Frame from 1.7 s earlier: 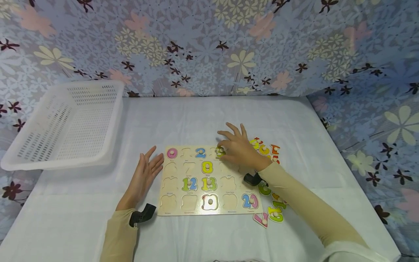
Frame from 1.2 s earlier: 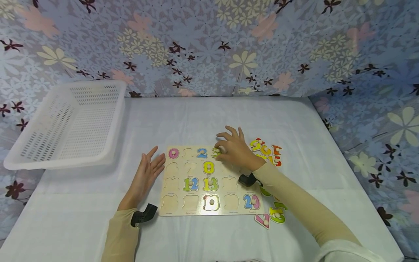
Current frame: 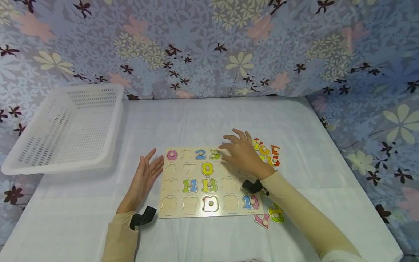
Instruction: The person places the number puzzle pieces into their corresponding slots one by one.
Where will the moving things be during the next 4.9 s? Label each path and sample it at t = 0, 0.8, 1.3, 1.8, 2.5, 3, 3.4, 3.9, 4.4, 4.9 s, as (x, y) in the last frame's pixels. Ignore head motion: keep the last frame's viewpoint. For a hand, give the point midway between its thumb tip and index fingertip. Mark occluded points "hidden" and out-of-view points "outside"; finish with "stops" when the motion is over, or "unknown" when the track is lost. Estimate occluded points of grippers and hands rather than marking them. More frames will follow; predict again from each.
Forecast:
orange and red number 15 piece: (273, 161) (273, 161) (273, 161) (273, 161) (274, 161) (277, 163) (269, 167) (246, 183) stops
right hand: (227, 153) (272, 177) (264, 168) (278, 156) (275, 160) (282, 162) (273, 168) (251, 181) stops

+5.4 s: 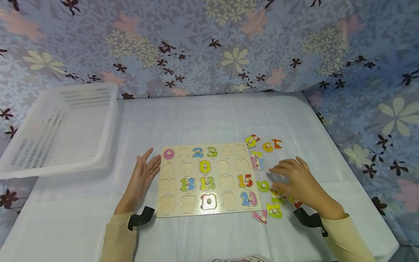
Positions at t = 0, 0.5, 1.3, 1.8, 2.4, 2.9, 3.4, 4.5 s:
yellow and red number 11 piece: (297, 203) (295, 199) (280, 176) (202, 167) (167, 183) stops
right hand: (274, 178) (298, 194) (280, 177) (205, 169) (172, 185) (174, 185) (174, 186) (271, 148)

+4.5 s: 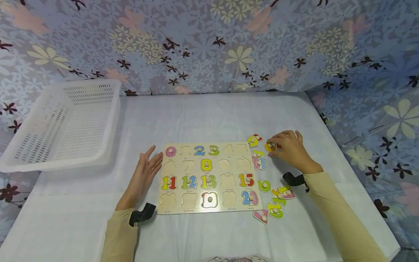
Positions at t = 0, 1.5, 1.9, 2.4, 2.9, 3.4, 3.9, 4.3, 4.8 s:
orange-yellow number 6 piece: (270, 147) (170, 165) stops
green number 9 piece: (264, 186) (264, 186) (264, 186) (264, 186) (264, 186) (264, 186) (265, 185) (271, 177) (270, 178)
right hand: (273, 148) (177, 167) (173, 170) (178, 167) (224, 173) (267, 179) (268, 186) (274, 179) (272, 177)

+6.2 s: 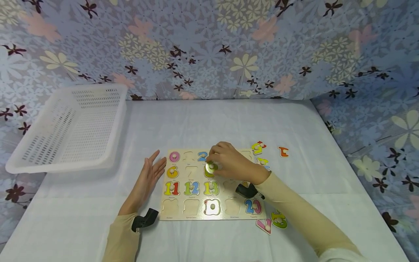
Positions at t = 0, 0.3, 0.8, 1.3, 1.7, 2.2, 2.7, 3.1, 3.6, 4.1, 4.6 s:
green number 9 piece: (211, 168) (222, 167) (227, 171) stops
blue and pink number 10 piece: (264, 170) (264, 170) (264, 170) (264, 170) (264, 170) (264, 170) (264, 170) (265, 171) (272, 174) (277, 172) (279, 172)
right hand: (216, 167) (226, 169) (233, 172) (235, 169) (233, 169) (259, 151) (271, 160) (267, 173) (275, 178) (283, 173) (281, 172)

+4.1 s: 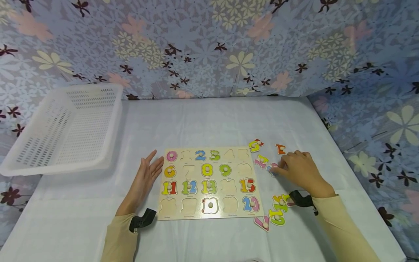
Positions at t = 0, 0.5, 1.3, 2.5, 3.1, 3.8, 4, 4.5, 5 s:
blue and pink number 10 piece: (274, 170) (276, 169) (244, 170) stops
yellow and pink number 17 piece: (289, 199) (289, 199) (289, 199) (289, 199) (295, 197) (261, 177) (225, 184) (187, 206) (187, 206)
right hand: (280, 170) (278, 170) (247, 170) (287, 188) (298, 198) (264, 177) (229, 184) (199, 205) (195, 206)

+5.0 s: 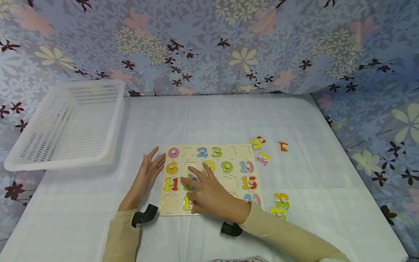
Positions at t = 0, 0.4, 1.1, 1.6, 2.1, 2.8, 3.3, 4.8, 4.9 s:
pink and yellow number 14 piece: (263, 158) (263, 158) (263, 158) (265, 158) (233, 181) stops
pink number 7 piece: (264, 220) (264, 220) (264, 220) (264, 220) (264, 220) (264, 220) (264, 220) (278, 202) (278, 185)
right hand: (197, 203) (212, 179) (272, 155) (268, 160) (238, 184) (236, 185) (262, 209) (284, 199) (284, 186)

